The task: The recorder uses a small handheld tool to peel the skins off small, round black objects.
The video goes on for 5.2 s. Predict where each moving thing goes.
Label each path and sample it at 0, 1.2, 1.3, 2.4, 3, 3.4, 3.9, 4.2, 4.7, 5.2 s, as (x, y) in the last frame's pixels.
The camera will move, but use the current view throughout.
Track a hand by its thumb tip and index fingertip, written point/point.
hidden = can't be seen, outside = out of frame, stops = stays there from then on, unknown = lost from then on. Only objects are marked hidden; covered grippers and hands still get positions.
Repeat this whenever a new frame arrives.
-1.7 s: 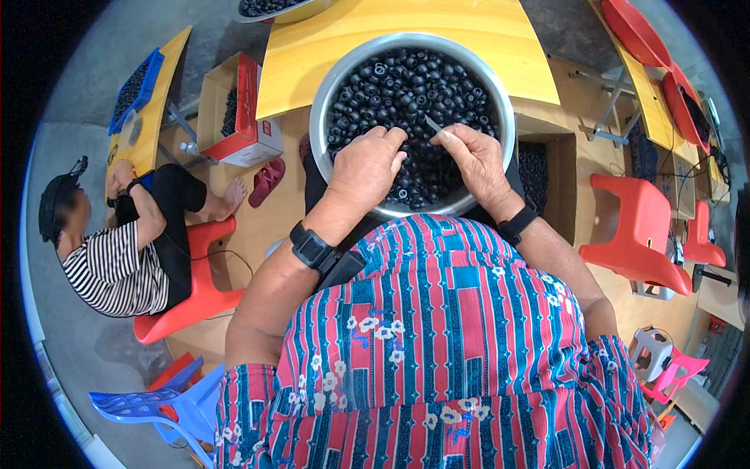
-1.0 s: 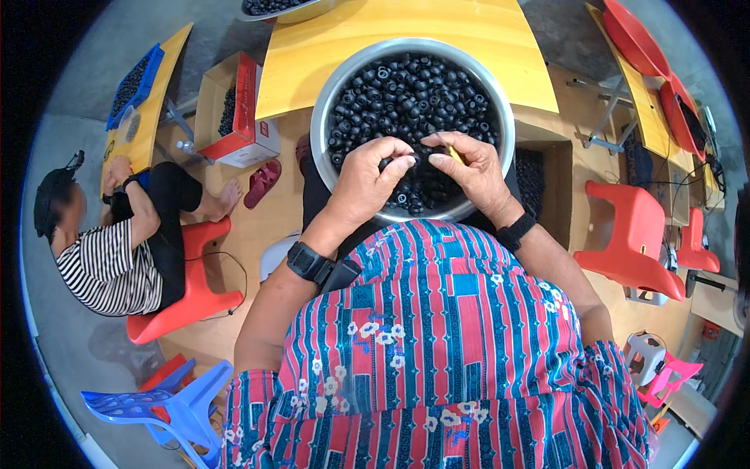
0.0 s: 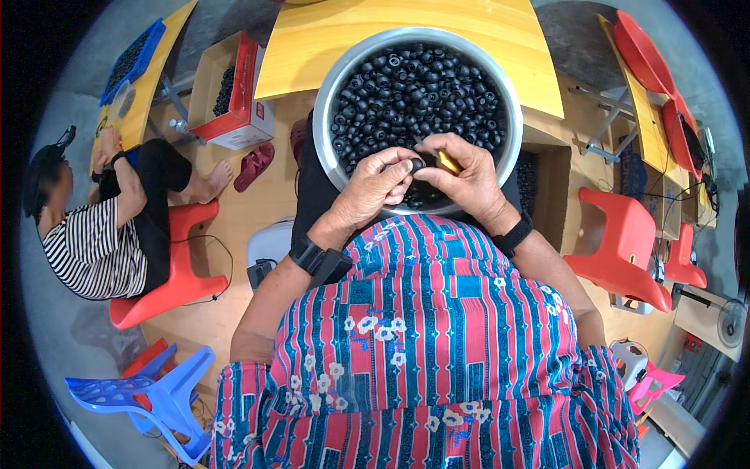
small yellow-handled knife: (441, 158) (424, 169) (424, 169) (427, 142) (426, 175) (425, 172) (426, 170) (426, 170) (426, 169) (434, 153)
left hand: (408, 163)/(417, 163) (405, 163)/(415, 163) (404, 164)/(415, 163) (400, 159)/(410, 159) (395, 154)/(408, 152) (397, 156)/(409, 154) (405, 164)/(414, 163) (404, 166)/(415, 165) (406, 166)/(416, 165) (401, 157)/(410, 156)
right hand: (423, 172)/(423, 153) (426, 175)/(428, 169) (426, 175)/(429, 169) (434, 150)/(431, 152) (422, 182)/(405, 150) (422, 182)/(407, 150) (420, 181)/(425, 169) (421, 180)/(426, 169) (419, 178)/(428, 172) (429, 159)/(428, 147)

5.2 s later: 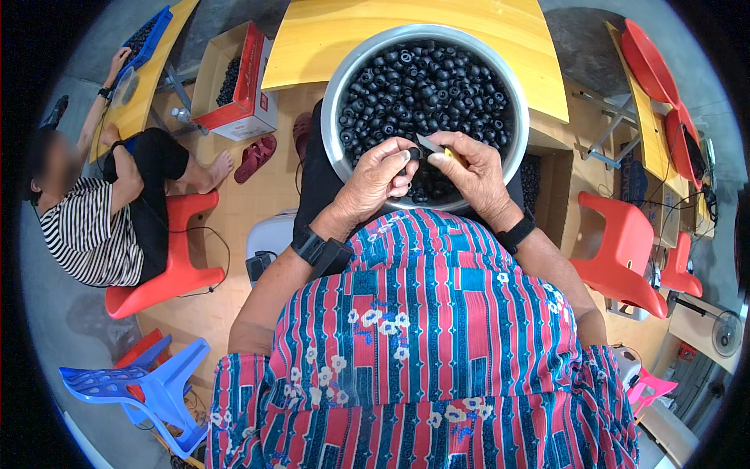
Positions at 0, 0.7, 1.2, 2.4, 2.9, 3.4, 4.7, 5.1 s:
small yellow-handled knife: (441, 150) (435, 167) (437, 158) (438, 154) (429, 165) (428, 165) (436, 137) (435, 137)
small round black nut: (414, 154) (415, 156) (418, 161) (417, 159) (412, 156) hidden (419, 149) (508, 176)
right hand: (435, 156)/(434, 144) (432, 168)/(423, 151) (423, 172)/(420, 149) (425, 165)/(426, 149) (426, 173)/(429, 166) (426, 173)/(429, 165) (427, 144)/(429, 152) (411, 166)/(409, 146)

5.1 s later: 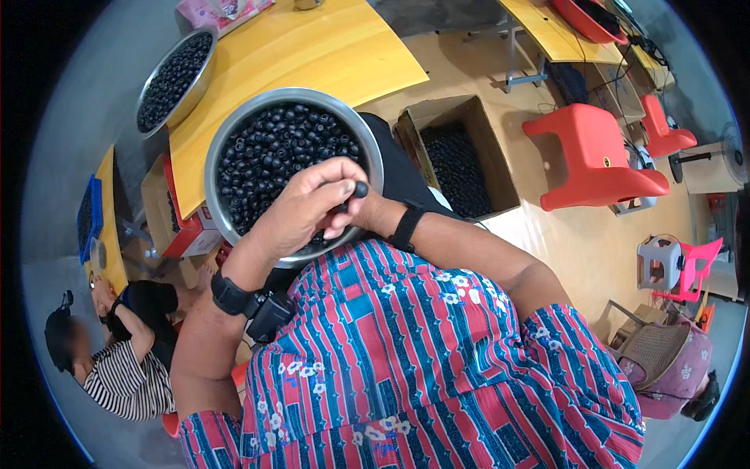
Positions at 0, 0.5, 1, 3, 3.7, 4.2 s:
small yellow-handled knife: (308, 185) (311, 182) (313, 180) (309, 213) stops
left hand: (352, 178)/(360, 187) (497, 91)/(482, 95) (300, 131)/(322, 119) (291, 217)/(299, 204) stops
right hand: (312, 217)/(306, 200) (307, 195)/(297, 180) (302, 190)/(305, 185) (308, 219)/(321, 210) stops

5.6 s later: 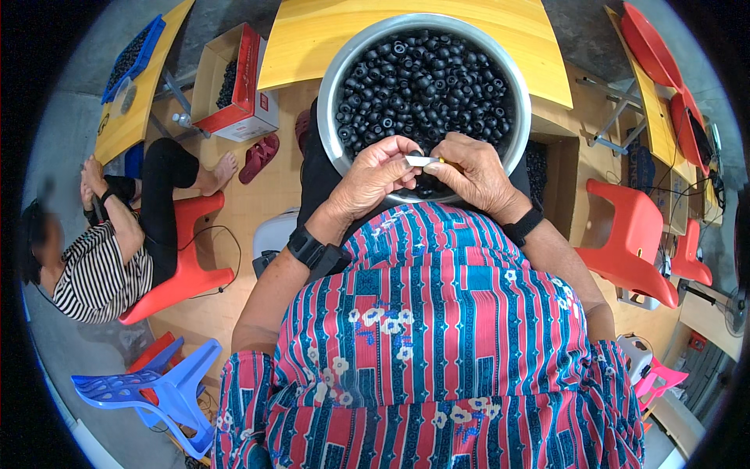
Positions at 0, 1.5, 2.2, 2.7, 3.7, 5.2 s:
small yellow-handled knife: (430, 161) (436, 175) (433, 167) (434, 165) (431, 165) (454, 149)
left hand: (409, 158)/(419, 153) (404, 157)/(413, 146) (408, 160)/(418, 150) (408, 164)/(416, 152) (408, 168)/(416, 159) (382, 150)/(386, 124)
right hand: (429, 169)/(438, 161) (430, 172)/(423, 157) (425, 177)/(436, 162) (424, 176)/(436, 161) (423, 174)/(435, 164) (437, 149)/(447, 145)

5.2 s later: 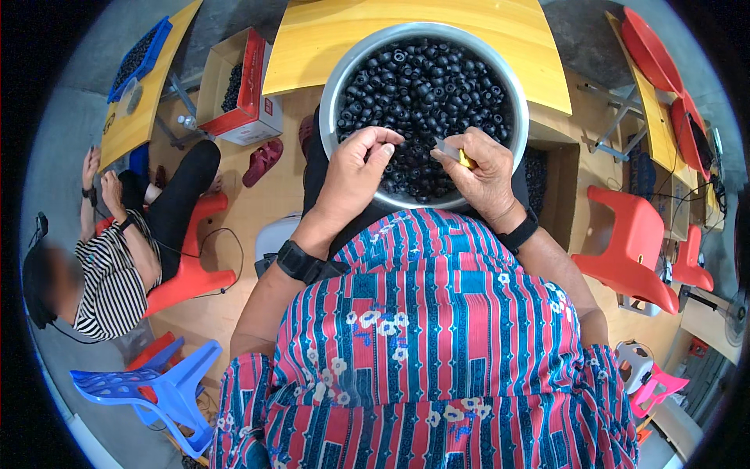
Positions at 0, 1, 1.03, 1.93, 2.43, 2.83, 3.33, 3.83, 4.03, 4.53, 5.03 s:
small yellow-handled knife: (455, 154) (455, 151) (455, 150) (447, 154) (443, 157) (427, 151) (428, 166) (426, 166) (426, 166) (426, 167) (443, 126)
small round black nut: hidden (400, 145) (402, 145) (422, 151) (426, 158) (412, 151) (414, 155) (411, 155) (412, 156) (412, 157) (415, 165)
left hand: (385, 155)/(389, 129) (401, 154)/(402, 144) (405, 153)/(407, 143) (414, 149)/(420, 149) (416, 156)/(429, 156) (403, 146)/(415, 149) (403, 152)/(416, 156) (401, 149)/(416, 154) (401, 149)/(417, 156) (402, 151)/(418, 159) (408, 157)/(418, 169)
right hand: (438, 153)/(447, 150) (437, 155)/(443, 146) (436, 155)/(442, 144) (428, 166)/(430, 161) (424, 170)/(424, 143) (434, 162)/(432, 156) (428, 173)/(430, 163) (426, 176)/(429, 164) (426, 176)/(429, 164) (427, 174)/(430, 163) (449, 140)/(448, 140)

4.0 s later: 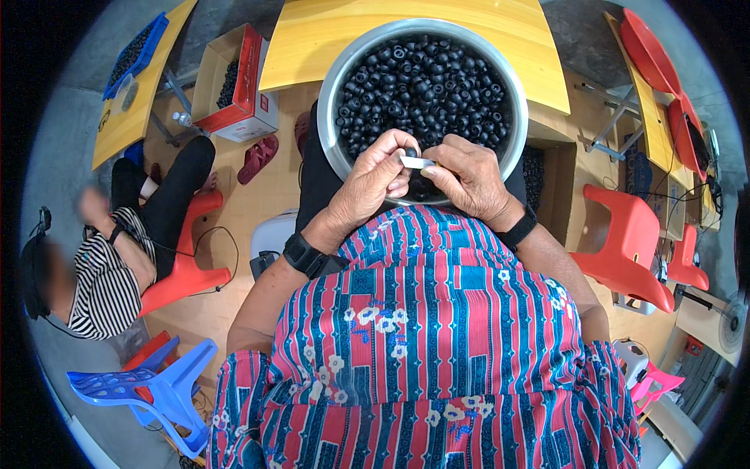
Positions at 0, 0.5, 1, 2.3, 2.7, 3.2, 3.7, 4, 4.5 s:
small yellow-handled knife: (425, 163) (426, 165) (443, 123) (429, 165) (424, 165) (424, 163) (423, 164) (422, 162) (435, 131)
left hand: (401, 147)/(416, 154) (401, 148)/(417, 156) (407, 154)/(418, 166) (398, 147)/(413, 147) (396, 142)/(411, 149) (397, 145)/(413, 155) (395, 150)/(411, 156) (399, 150)/(411, 158) (374, 137)/(391, 142)
right hand: (426, 173)/(429, 162) (427, 172)/(429, 160) (449, 137)/(447, 137) (420, 176)/(412, 141) (425, 172)/(427, 161) (424, 169)/(428, 157) (424, 174)/(427, 159) (423, 169)/(426, 157) (441, 142)/(441, 143)

